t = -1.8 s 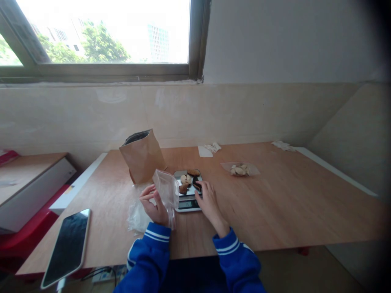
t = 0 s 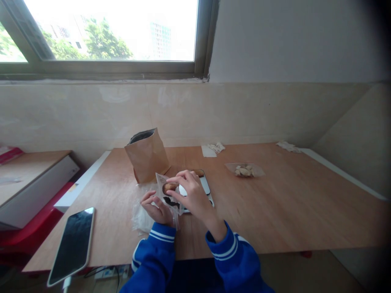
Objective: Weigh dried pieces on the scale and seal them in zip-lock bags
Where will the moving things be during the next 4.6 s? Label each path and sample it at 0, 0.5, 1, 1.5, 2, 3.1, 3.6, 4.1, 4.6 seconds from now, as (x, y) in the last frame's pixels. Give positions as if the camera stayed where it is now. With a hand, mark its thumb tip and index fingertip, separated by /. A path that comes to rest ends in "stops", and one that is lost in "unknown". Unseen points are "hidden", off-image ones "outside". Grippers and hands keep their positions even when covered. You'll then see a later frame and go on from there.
clear zip-lock bag: (169, 198) (170, 194) (168, 194) (169, 191) (168, 193) (188, 202) (196, 209) stops
pale dried slices: (189, 180) (190, 180) (165, 182) (165, 191) (165, 192) (176, 207) (188, 216) (189, 217) (191, 218)
oblong brown dried slice: (199, 173) (199, 173) (199, 173) (195, 173) (171, 187) hidden hidden hidden hidden
left hand: (155, 199)/(157, 200) (157, 199)/(160, 202) (156, 197)/(158, 201) (156, 196)/(158, 200) (156, 197)/(158, 200) (166, 197)/(157, 191) (177, 199)/(180, 202) stops
right hand: (168, 192)/(168, 182) (190, 184)/(185, 180) (164, 185)/(165, 181) (196, 176)/(191, 172) (169, 183)/(167, 183) (205, 192)/(195, 192) (215, 196)/(212, 194) (222, 197)/(210, 196) (222, 199)/(215, 201)

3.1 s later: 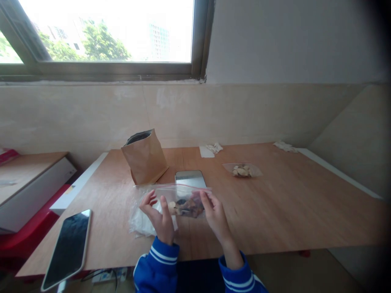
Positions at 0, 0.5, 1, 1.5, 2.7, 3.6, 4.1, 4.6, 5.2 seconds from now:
clear zip-lock bag: (185, 203) (194, 209) (196, 210) (196, 211) stops
pale dried slices: (173, 208) (185, 217) (187, 218) (188, 219) stops
left hand: (163, 198)/(154, 192) (175, 200)/(177, 203) (177, 201)/(177, 200) (175, 202)/(176, 201) (178, 203)/(176, 203) (178, 204)/(176, 203) (177, 205)/(176, 202) (184, 206)/(183, 205) (183, 206)/(183, 205)
right hand: (202, 193)/(192, 193) (212, 196)/(209, 194) (219, 197)/(208, 196) (220, 199)/(212, 202) (214, 201)/(211, 200) (215, 200)/(210, 199) (213, 201)/(210, 200) (211, 201)/(207, 198) (211, 202)/(208, 201)

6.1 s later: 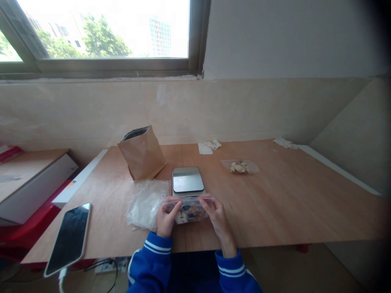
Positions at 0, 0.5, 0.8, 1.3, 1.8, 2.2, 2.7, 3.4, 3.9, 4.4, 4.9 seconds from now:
left hand: (181, 203)/(181, 202) (182, 203)/(181, 203) (185, 206)/(185, 204) (184, 206)/(184, 206) (187, 208)/(185, 203) (186, 206)/(186, 205) (187, 208)/(187, 204) (188, 209)/(187, 210) (187, 207)/(186, 208) (187, 208)/(186, 211) (186, 206)/(185, 206)
right hand: (201, 200)/(200, 201) (201, 200)/(200, 200) (203, 202)/(197, 201) (197, 205)/(196, 207) (198, 205)/(196, 201) (198, 204)/(197, 202) (198, 204)/(197, 205) (193, 208)/(192, 209) (192, 207)/(191, 207) (191, 208)/(190, 208) (192, 204)/(191, 204)

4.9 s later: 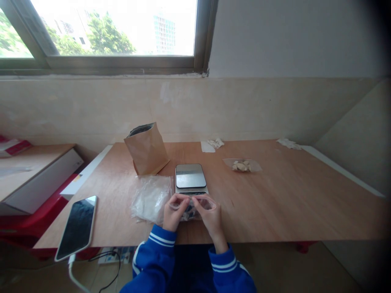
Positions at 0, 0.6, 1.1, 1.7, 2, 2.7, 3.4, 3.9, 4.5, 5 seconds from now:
clear zip-lock bag: (191, 208) (191, 208) (194, 209) (212, 200) (249, 176) stops
brown paper pouch: (147, 150) (147, 150) (147, 150) (147, 150) (147, 150) (151, 154) (165, 175) (165, 180) (162, 176) (151, 154)
pale dried slices: hidden (184, 217) (186, 216) (201, 205) (244, 184) (244, 182) stops
left hand: (189, 200)/(188, 200) (184, 197)/(185, 199) (180, 194)/(186, 197) (169, 185)/(187, 189) (145, 172)/(126, 164) (150, 171)/(145, 167) (149, 175)/(150, 168) (148, 176)/(149, 168) (149, 177)/(148, 169) (149, 174)/(145, 169)
right hand: (195, 199)/(193, 199) (201, 196)/(195, 199) (214, 193)/(200, 200) (240, 188)/(228, 195) (269, 161)/(262, 172) (232, 166)/(227, 161) unknown

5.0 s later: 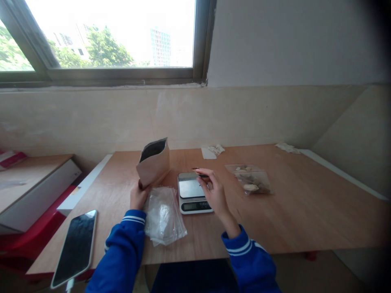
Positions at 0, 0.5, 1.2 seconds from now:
handful of dark and brown dried pieces: (202, 175) (190, 181) (191, 182)

